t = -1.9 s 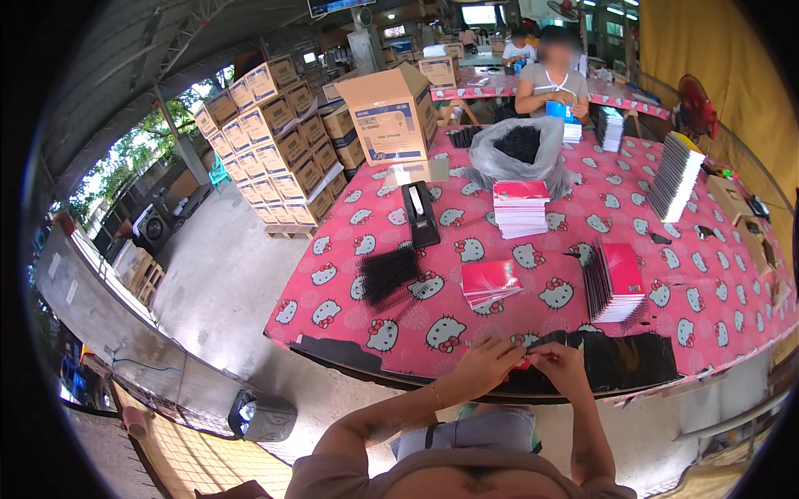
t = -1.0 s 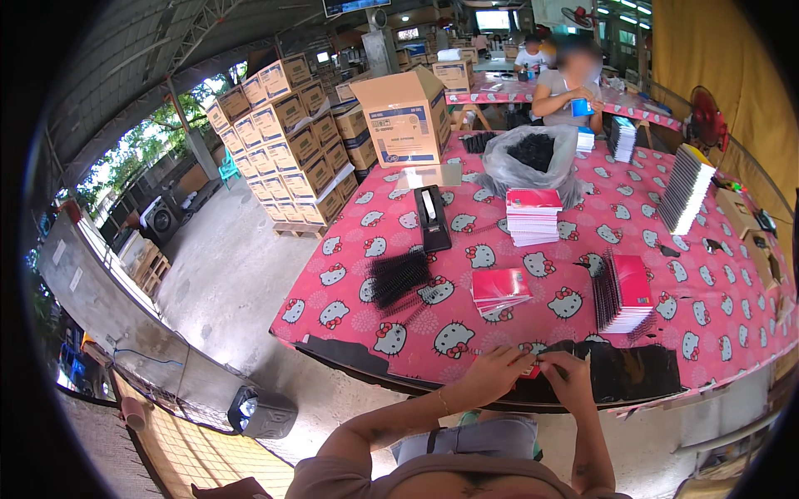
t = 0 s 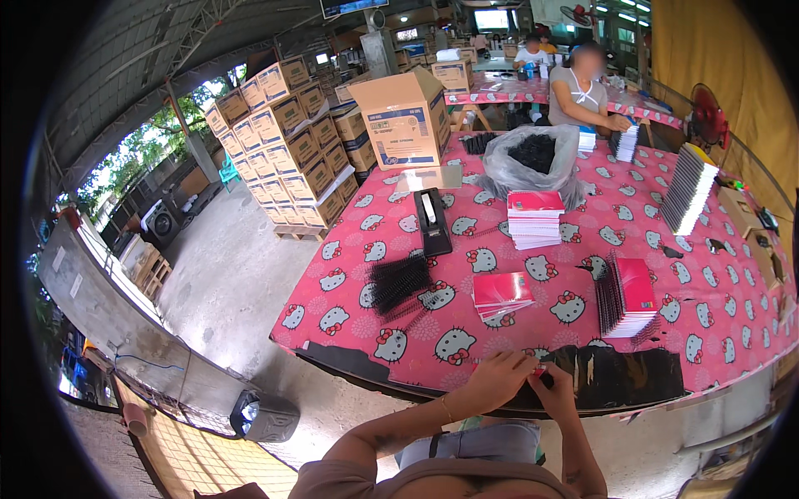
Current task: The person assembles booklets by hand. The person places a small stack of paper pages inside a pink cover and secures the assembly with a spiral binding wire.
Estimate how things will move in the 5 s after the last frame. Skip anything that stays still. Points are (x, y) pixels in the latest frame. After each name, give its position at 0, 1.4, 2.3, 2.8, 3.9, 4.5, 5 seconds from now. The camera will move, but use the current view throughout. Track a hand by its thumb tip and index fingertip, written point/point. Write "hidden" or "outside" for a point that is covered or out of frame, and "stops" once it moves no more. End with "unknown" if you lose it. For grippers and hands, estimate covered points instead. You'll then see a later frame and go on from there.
pink booklet: (537, 373) (541, 351) (519, 357) (526, 370) (661, 266) (637, 284) (635, 284)
pink booklet: (502, 289) (502, 289) (502, 289) (502, 289) (502, 289) (505, 286) (531, 348)
left hand: (524, 379)/(536, 362) (540, 371)/(547, 351) (510, 359)/(501, 322) (515, 368)/(511, 331) (500, 373)/(505, 361) (512, 311)/(515, 295) (517, 340)/(526, 328)
right hand: (531, 377)/(534, 369) (540, 367)/(548, 350) (531, 369)/(535, 352) (531, 382)/(536, 355) (671, 272)/(678, 255) (646, 284)/(660, 270) (540, 353)/(552, 324)

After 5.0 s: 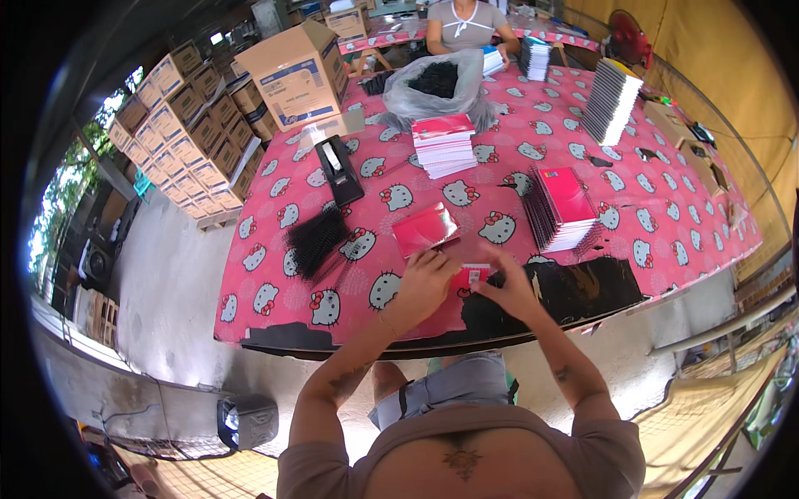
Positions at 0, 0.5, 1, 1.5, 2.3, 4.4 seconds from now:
pink booklet: (467, 277) (461, 293) (453, 290) (451, 291) (454, 301) (459, 299)
black spiral binding wire: hidden hidden (393, 285) (397, 289) (413, 279) (450, 286)
left hand: (449, 272)/(455, 257) (352, 268)/(347, 258) (402, 288)/(398, 271) (410, 287)/(408, 278) (430, 301)/(419, 269) (458, 304)/(454, 275)
right hand: (477, 281)/(482, 249) (469, 295)/(464, 283) (463, 294)/(459, 283) (462, 296)/(457, 282) (465, 303)/(462, 290) (453, 303)/(451, 288)

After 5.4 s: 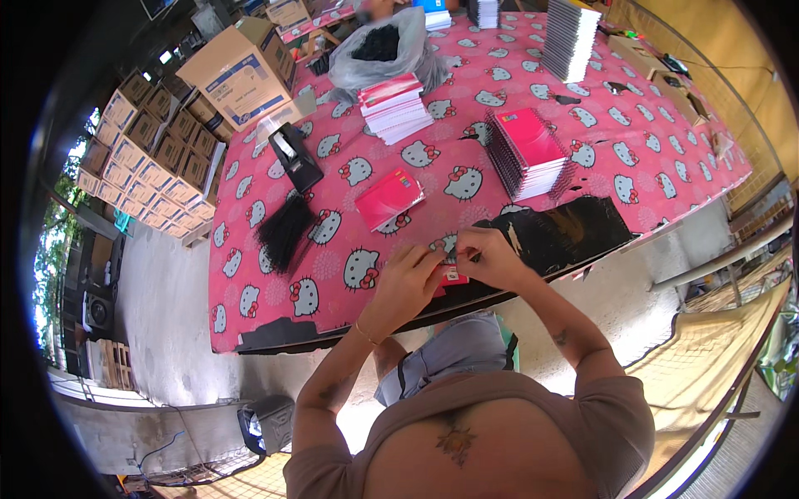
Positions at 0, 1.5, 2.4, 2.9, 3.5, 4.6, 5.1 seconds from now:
pink booklet: (449, 273) (531, 133) stops
pink booklet: (388, 198) (431, 250) (428, 255) (431, 254) (428, 267) (429, 268) (441, 270)
black spiral binding wire: hidden hidden (366, 269) (374, 255) (387, 258) (400, 255) (423, 260)
left hand: (442, 270)/(443, 256) (411, 250)/(400, 224) (375, 266)/(373, 254) (384, 260)/(380, 249) (401, 275)/(380, 245) (417, 265)/(375, 225) (436, 282)/(401, 236)
right hand: (460, 259)/(461, 253) (438, 252)/(443, 228) (434, 260)/(428, 248) (437, 261)/(429, 247) (433, 267)/(424, 251) (430, 270)/(423, 254) (431, 273)/(424, 259)

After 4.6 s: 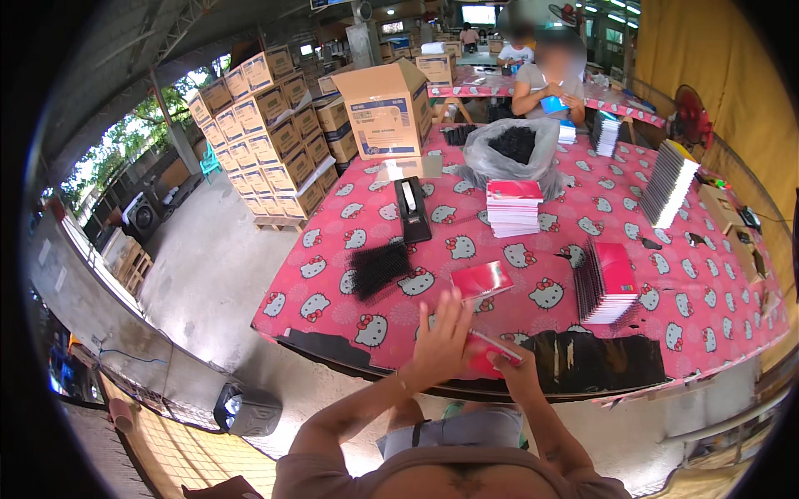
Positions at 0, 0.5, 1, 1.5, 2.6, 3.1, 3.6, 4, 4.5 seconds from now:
pink booklet: (487, 354) (495, 360) (494, 354) (492, 342) (508, 353) (501, 359) (504, 353) (617, 254) (612, 265)
black spiral binding wire: (474, 333) (489, 344) (489, 349) (485, 332) (512, 347) (513, 348) (510, 338) hidden hidden
left hand: (484, 347)/(466, 301) (492, 367)/(480, 318) (488, 360)/(486, 331) (504, 377)/(501, 331) (508, 348)/(507, 340) (506, 352)/(506, 344) (498, 348)/(499, 336) (497, 300)/(502, 286) (470, 301)/(482, 289)
right hand: (492, 354)/(491, 339) (490, 358)/(488, 345) (490, 365)/(486, 351) (500, 352)/(496, 337) (522, 353)/(520, 348) (520, 354)/(520, 349) (508, 348)/(520, 337) (624, 257)/(628, 240) (620, 263)/(633, 246)

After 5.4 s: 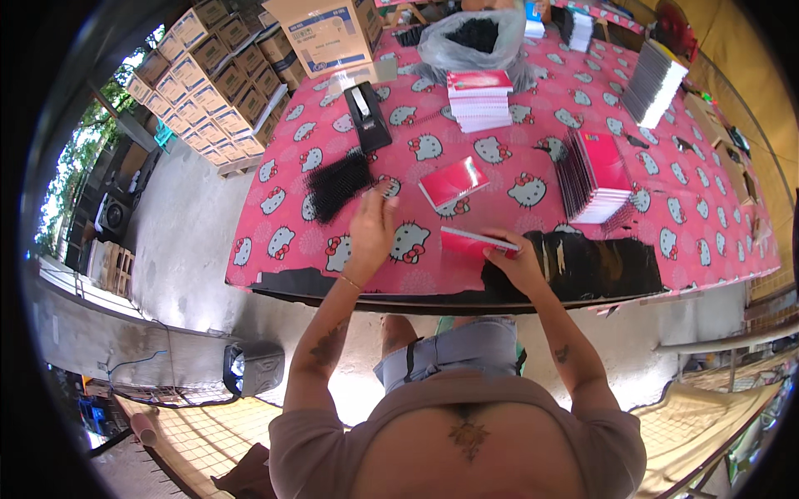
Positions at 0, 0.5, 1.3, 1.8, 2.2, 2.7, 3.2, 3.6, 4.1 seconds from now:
pink booklet: (476, 245) (473, 244) (469, 264) (472, 261) (490, 258) (483, 253) (487, 260) (488, 262) (475, 255)
black spiral binding wire: (378, 192) (415, 241) (435, 248) (450, 236) (474, 236) (468, 237) (469, 246) (481, 254) (451, 237)
left hand: (393, 199)/(388, 190) (423, 236)/(423, 222) (442, 253)/(440, 234) (460, 261)/(440, 209) (478, 293)/(466, 241) (488, 315)/(487, 264) (496, 303)/(490, 251) (481, 270)/(480, 243) (495, 290)/(489, 235)
right hand: (484, 251)/(482, 235) (484, 251)/(478, 235) (483, 267)/(475, 253) (477, 261)/(472, 246) (492, 258)/(487, 240) (489, 263)/(485, 244) (482, 268)/(478, 249) (479, 269)/(475, 259) (481, 261)/(476, 255)

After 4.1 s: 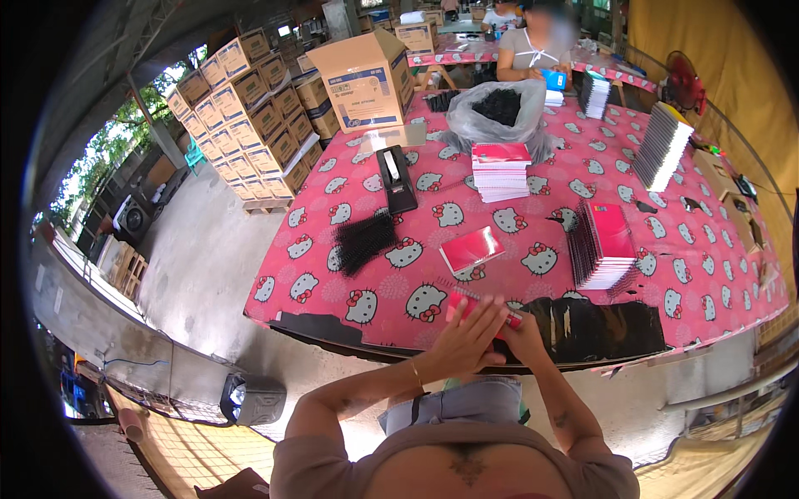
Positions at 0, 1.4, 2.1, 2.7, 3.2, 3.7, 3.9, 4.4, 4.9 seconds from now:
pink booklet: (489, 314) (500, 330) (613, 226) stops
pink booklet: (472, 249) (472, 249) (472, 249) (488, 280) (469, 311) (475, 307) stops
black spiral binding wire: (469, 297) (505, 318) hidden hidden hidden hidden hidden hidden hidden
black spiral binding wire: hidden hidden hidden hidden hidden hidden (401, 260) (426, 303) (434, 295)
left hand: (505, 347)/(504, 297) (501, 319)/(499, 311) (591, 235)/(604, 231) (479, 311)/(486, 269) (400, 247)/(392, 228) (391, 250)/(389, 237) (409, 266)/(407, 255) (435, 303)/(439, 292) (442, 295)/(441, 287)
right hand: (495, 321)/(490, 315) (518, 322)/(518, 317) (620, 263)/(633, 241) (611, 308)/(621, 290) (498, 320)/(495, 304) (491, 311)/(500, 298) (487, 312)/(494, 296) (486, 314)/(485, 302) (487, 315)/(485, 302)

